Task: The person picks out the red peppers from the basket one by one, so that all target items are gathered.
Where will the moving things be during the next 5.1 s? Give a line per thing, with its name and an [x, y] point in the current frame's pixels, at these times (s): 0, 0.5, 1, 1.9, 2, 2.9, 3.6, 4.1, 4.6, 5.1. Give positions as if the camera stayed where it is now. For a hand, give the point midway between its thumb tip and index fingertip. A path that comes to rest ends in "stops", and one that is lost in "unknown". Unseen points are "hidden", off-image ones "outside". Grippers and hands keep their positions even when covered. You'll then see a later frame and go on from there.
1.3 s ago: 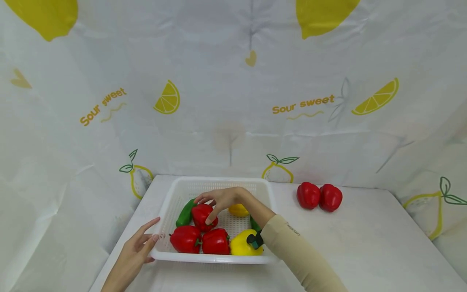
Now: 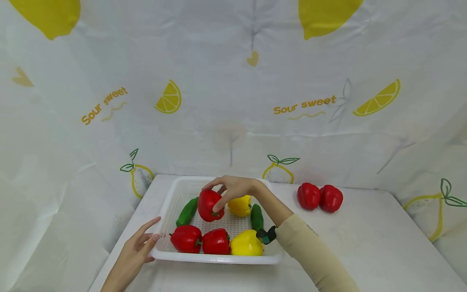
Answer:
red bell pepper: [211, 205] [222, 189] [238, 181] [265, 177] [266, 177] [275, 180] [284, 178] [288, 179] [290, 179] [295, 181]
right hand: [213, 202] [227, 186] [244, 177] [271, 176] [272, 175] [283, 180] [297, 178] [302, 176] [304, 178] [300, 179]

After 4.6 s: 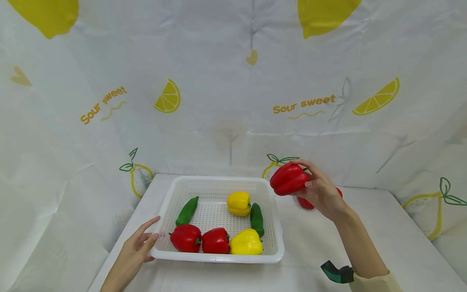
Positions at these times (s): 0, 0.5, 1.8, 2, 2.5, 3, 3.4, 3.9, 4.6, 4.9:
red bell pepper: [290, 178] [295, 180] [306, 181] [313, 179] [335, 179] [353, 183] [358, 191] [355, 198] [350, 199] [350, 199]
right hand: [303, 177] [300, 179] [308, 182] [315, 181] [339, 180] [356, 184] [359, 192] [357, 198] stops

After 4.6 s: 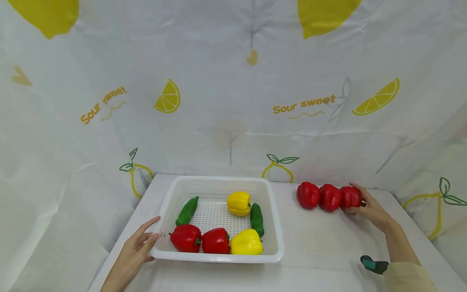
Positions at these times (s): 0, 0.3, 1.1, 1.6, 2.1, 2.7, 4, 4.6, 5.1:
right hand: [354, 196] [355, 196] [354, 181] [334, 171] [295, 177] [256, 185] [207, 233] [216, 242] [219, 244]

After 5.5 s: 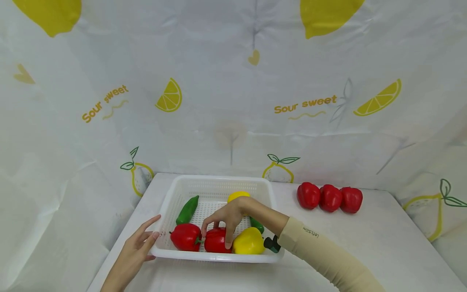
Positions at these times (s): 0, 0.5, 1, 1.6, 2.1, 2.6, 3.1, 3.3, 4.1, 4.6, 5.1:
red bell pepper: [217, 241] [217, 235] [218, 222] [230, 207] [245, 191] [256, 186] [268, 184] [272, 184] [283, 180] [292, 181] [295, 182]
right hand: [220, 244] [220, 236] [223, 219] [237, 204] [251, 189] [269, 184] [276, 182] [277, 183] [291, 180] [300, 180] [303, 180]

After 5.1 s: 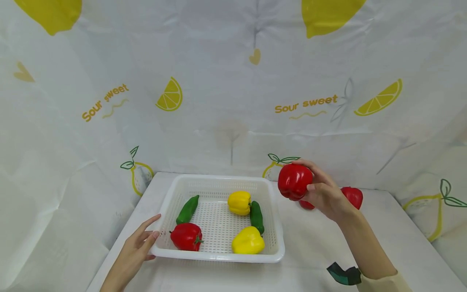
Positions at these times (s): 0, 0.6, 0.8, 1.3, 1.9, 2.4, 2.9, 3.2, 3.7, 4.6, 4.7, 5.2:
red bell pepper: [296, 182] [300, 186] [303, 189] [310, 197] [314, 203] [314, 204] [313, 211] [314, 215] stops
right hand: [304, 179] [302, 188] [303, 192] [312, 199] [315, 205] [316, 206] [318, 212] [317, 216] [318, 220] [320, 217] [320, 216] [325, 207]

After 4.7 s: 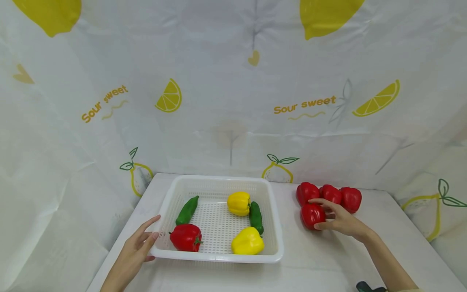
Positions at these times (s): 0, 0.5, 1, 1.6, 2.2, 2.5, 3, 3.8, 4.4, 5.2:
red bell pepper: [185, 238] [185, 238] [185, 238] [185, 238] [185, 238] [185, 238] [185, 238] [185, 238] [186, 238] [199, 240]
right hand: [319, 216] [324, 207] [312, 200] [289, 195] [259, 194] [235, 198] [207, 209] [190, 231] [188, 236] [200, 240]

